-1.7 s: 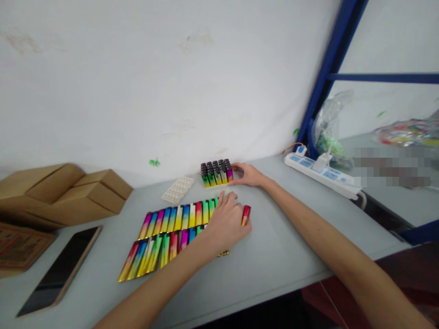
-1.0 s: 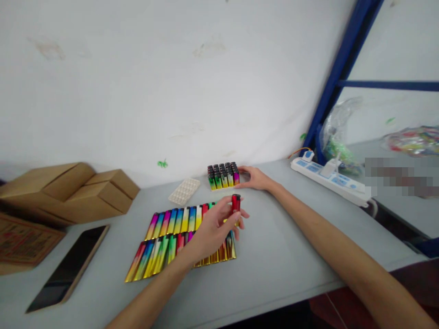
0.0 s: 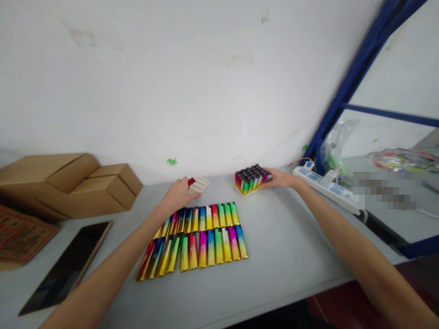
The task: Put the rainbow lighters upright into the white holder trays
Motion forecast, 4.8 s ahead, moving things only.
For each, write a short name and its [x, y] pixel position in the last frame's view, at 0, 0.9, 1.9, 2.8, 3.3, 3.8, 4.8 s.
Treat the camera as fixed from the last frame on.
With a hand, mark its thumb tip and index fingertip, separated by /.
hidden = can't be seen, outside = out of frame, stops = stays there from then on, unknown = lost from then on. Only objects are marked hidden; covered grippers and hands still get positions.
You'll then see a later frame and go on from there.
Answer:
white holder tray full of lighters: [252, 180] [248, 178] [262, 175] stops
white holder tray with open slots: [198, 186] [215, 185] [221, 189] stops
red and gold lighter: [190, 183] [208, 181] [205, 180] [195, 202] [193, 207] [196, 201] [231, 177]
left hand: [199, 193]/[190, 187] [216, 192]/[208, 185] [218, 193]/[212, 183] [205, 197]/[197, 213] [203, 204]/[195, 219] [204, 198]/[199, 206] [236, 179]/[233, 174]
right hand: [261, 189]/[253, 173] [241, 194]/[264, 164] [251, 190]/[249, 187] [231, 200]/[232, 176] [233, 200]/[233, 175] [234, 200]/[234, 173] [233, 200]/[235, 171]

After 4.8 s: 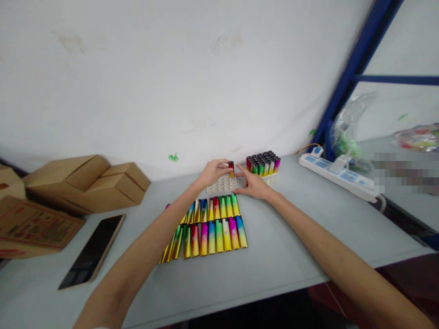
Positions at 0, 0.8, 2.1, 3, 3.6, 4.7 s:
green and gold lighter: [235, 205] [235, 205] [239, 196] [214, 198] [214, 200] [233, 172]
left hand: [235, 171]/[233, 166] [232, 197]/[233, 193] [241, 196]/[235, 205] [223, 192]/[216, 210] [224, 195]/[216, 211] [235, 173]/[233, 168]

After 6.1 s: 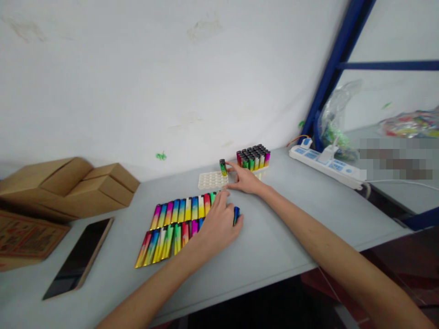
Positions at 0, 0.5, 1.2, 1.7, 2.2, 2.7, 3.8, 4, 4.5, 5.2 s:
white holder tray with open slots: [213, 180] [212, 180] [214, 180] [214, 181] [218, 181] [219, 183] [214, 177] [211, 176] [205, 175] [207, 179]
green and gold lighter: [224, 168] [224, 168] [224, 168] [224, 168] [224, 168] [224, 168] hidden hidden [199, 162] [200, 165]
blue and gold lighter: [236, 216] [218, 187] [208, 203] [208, 204] [215, 174] [222, 171] [224, 165] [220, 165] [202, 163] [203, 163]
left hand: [242, 215]/[236, 219] [220, 190]/[223, 185] [217, 195]/[210, 215] [216, 197]/[210, 215] [219, 174]/[217, 171] [224, 174]/[224, 169] [210, 184]/[209, 168] [210, 184]/[209, 170] [213, 180]/[200, 170] [195, 179]/[199, 167]
right hand: [226, 187]/[225, 163] [226, 187]/[224, 163] [227, 188]/[226, 163] [226, 188]/[226, 164] [225, 188]/[224, 163] [225, 188]/[223, 163] [228, 182]/[227, 160] [228, 182]/[227, 162] [227, 182]/[224, 168] [216, 184]/[213, 184]

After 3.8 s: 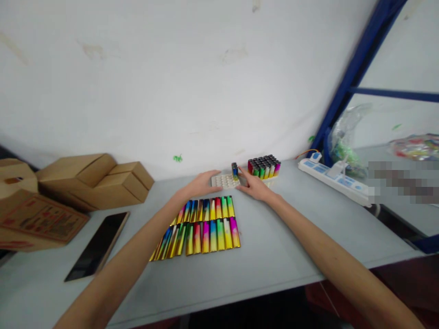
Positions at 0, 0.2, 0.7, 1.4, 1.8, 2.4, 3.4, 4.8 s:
white holder tray with open slots: [225, 181] [222, 180] [216, 179] [218, 183] [215, 182] [210, 183] stops
red and gold lighter: hidden hidden [209, 165] [209, 169] [203, 174] [192, 178] [195, 182] [196, 182]
green and gold lighter: hidden hidden [211, 166] [212, 169] [207, 173] [196, 177] [198, 181] [198, 181]
blue and gold lighter: [235, 171] [231, 170] [215, 167] [215, 168] [209, 171] [198, 175] [199, 178] [200, 178]
green and gold lighter: [230, 207] [230, 207] [230, 207] [230, 207] [230, 207] [230, 207] [236, 195] [239, 189]
left hand: [221, 187]/[221, 173] [221, 188]/[220, 174] [224, 184]/[212, 173] [207, 181]/[211, 170] [209, 186]/[209, 173] [202, 190]/[203, 175] stops
right hand: [238, 188]/[238, 166] [238, 187]/[238, 168] [237, 188]/[235, 173] [227, 188]/[224, 188] [222, 184]/[223, 183] [227, 188]/[228, 184] [235, 197]/[240, 198] [233, 191]/[243, 198]

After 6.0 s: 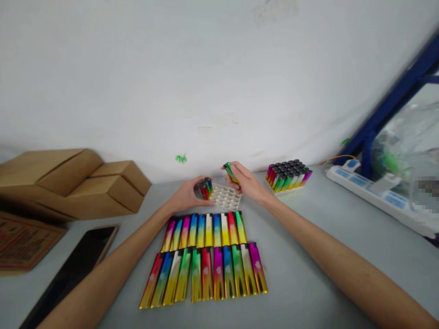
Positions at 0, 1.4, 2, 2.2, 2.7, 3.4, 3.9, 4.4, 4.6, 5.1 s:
green and gold lighter: [232, 175] [216, 175] [214, 180] stops
magenta and gold lighter: [258, 267] [258, 267] [258, 267] [258, 267] [258, 267] [258, 267] [266, 233] [249, 195] [256, 191] [253, 202]
right hand: [229, 167]/[224, 172] [214, 170]/[213, 168] [214, 176]/[212, 172] [212, 181]/[208, 178] [218, 188]/[209, 187] [253, 251]/[254, 240] [256, 226]/[257, 225] [239, 194]/[243, 194] [246, 191]/[248, 195] [243, 203]/[249, 209]

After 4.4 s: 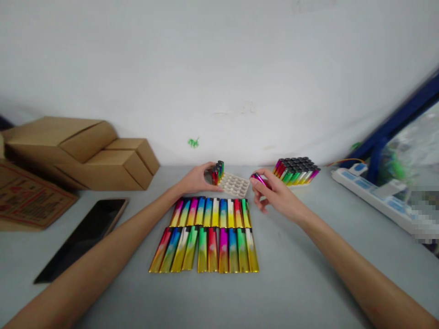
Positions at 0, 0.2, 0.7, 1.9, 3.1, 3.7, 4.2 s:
magenta and gold lighter: [260, 181] [266, 179] [263, 189] hidden [224, 165] stops
green and gold lighter: [246, 213] [246, 213] [246, 213] [246, 213] [246, 213] [246, 213] [260, 201]
right hand: [250, 179]/[252, 181] [257, 177]/[256, 182] [253, 187]/[257, 195] unknown

